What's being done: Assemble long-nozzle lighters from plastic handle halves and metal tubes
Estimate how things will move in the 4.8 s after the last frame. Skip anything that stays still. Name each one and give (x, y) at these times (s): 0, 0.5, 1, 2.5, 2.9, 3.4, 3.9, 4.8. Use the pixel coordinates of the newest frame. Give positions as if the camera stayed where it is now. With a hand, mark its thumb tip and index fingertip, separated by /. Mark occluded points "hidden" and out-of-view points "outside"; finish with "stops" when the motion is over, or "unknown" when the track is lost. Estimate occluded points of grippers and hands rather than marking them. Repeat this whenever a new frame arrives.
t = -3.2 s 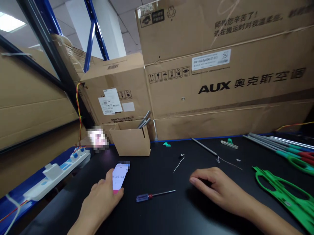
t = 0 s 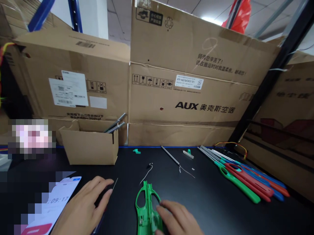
green plastic handle half: hidden (142, 210) (131, 207) outside outside outside outside outside
green plastic handle half: hidden (154, 211) outside stops
small teal plastic trigger: (137, 151) (137, 151) (135, 151) (117, 210) (120, 210) outside outside hidden
left hand: (111, 190)/(113, 184) (144, 227)/(147, 221) outside/(133, 233) (118, 214)/(122, 204) (120, 210)/(121, 181) (123, 232)/(130, 195) outside (115, 234)/outside

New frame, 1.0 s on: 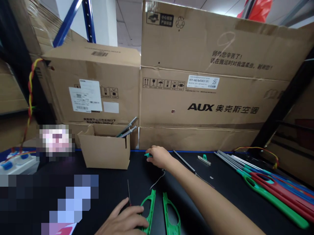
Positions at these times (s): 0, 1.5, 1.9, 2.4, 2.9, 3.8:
green plastic handle half: (148, 215) outside outside outside outside outside
small teal plastic trigger: (148, 155) (134, 220) (137, 219) outside outside hidden
left hand: outside (136, 224)/(140, 215) (137, 220)/(137, 187) outside/(145, 202) outside outside
right hand: (146, 158)/(146, 153) (134, 229)/(138, 230) (144, 214)/(138, 214) (149, 231)/outside outside (153, 228)/(146, 234)

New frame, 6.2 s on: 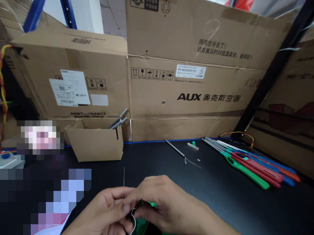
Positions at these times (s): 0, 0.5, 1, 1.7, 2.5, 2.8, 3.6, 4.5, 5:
black igniter with white wire: (134, 210) (138, 179) (132, 180) (130, 173) (141, 212) (133, 203) (134, 212) (131, 205) hidden
metal nozzle tube with wires: (175, 148) (174, 148) (173, 146) (162, 170) (161, 164) (163, 159) (162, 158) (168, 147) (168, 147)
left hand: (136, 200)/(140, 199) (140, 179)/(140, 171) (136, 178)/(132, 177) (134, 173)/(131, 170) (145, 218)/(148, 202) (142, 192)/(138, 195) (144, 194)/(151, 187) (144, 191)/(146, 191) (146, 194)/(148, 195)
right hand: (134, 218)/(121, 219) (174, 147)/(174, 143) (171, 148)/(172, 150) (161, 186)/(156, 181) (161, 182)/(160, 180) (162, 173)/(162, 173) (159, 170)/(164, 173) (164, 151)/(167, 158) (165, 151)/(167, 159)

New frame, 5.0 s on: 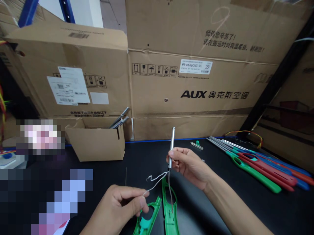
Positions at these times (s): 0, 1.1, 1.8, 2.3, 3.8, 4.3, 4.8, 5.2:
black igniter with white wire: hidden hidden (129, 209) (129, 205) hidden (129, 234) (125, 234) (121, 233)
metal nozzle tube with wires: (172, 148) (166, 153) (158, 163) (158, 166) (160, 172) (157, 186) (159, 179) (162, 187)
left hand: (149, 198)/(152, 199) (149, 197)/(151, 197) (145, 181)/(144, 195) (142, 180)/(142, 191) (138, 202)/(142, 196) (138, 212)/(143, 216) (140, 220)/(138, 211) (148, 210)/(147, 221)
right hand: (168, 153)/(171, 160) (163, 158)/(167, 164) (148, 167)/(155, 167) (145, 172)/(153, 172) (153, 178)/(157, 169) (150, 199)/(155, 183) (151, 190)/(156, 178) (155, 198)/(156, 190)

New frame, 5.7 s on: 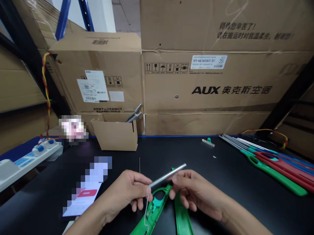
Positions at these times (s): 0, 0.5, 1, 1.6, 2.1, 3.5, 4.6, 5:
green plastic handle half: (152, 213) (152, 213) (152, 213) (152, 213) (152, 213) (152, 213) (151, 220) (150, 220)
black igniter with white wire: (140, 198) (141, 195) (142, 192) (147, 192) (147, 192) (148, 210) (150, 210) hidden
metal nozzle tube with wires: (167, 176) (166, 175) (161, 181) (173, 174) (172, 172) (172, 170) (166, 166) (166, 166)
left hand: (155, 189)/(154, 188) (157, 187)/(155, 183) (147, 187)/(150, 167) (152, 192)/(153, 173) (151, 191)/(155, 181) (154, 205)/(152, 199) (153, 207)/(153, 201) (150, 209)/(152, 204)
right hand: (170, 178)/(167, 184) (167, 185)/(164, 188) (164, 191)/(154, 200) (159, 195)/(157, 201) (160, 187)/(159, 195) (161, 186)/(159, 193) (160, 206)/(160, 211) (160, 203)/(159, 207)

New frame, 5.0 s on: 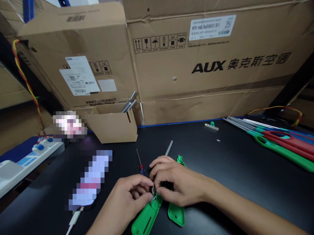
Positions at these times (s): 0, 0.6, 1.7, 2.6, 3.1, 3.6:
green plastic handle half: (151, 210) (151, 209) (151, 210) (156, 213) (155, 218) (147, 224)
metal nozzle tube with wires: (166, 154) (166, 154) (167, 155) (167, 155) (166, 158) (163, 162)
left hand: (151, 196)/(154, 192) (153, 197)/(155, 192) (153, 195)/(156, 190) (151, 202)/(157, 191) (150, 204)/(148, 187) unknown
right hand: (161, 191)/(160, 195) (161, 193)/(161, 196) (162, 195)/(163, 199) (162, 196)/(163, 201) (156, 203)/(150, 199) (153, 207)/(147, 207)

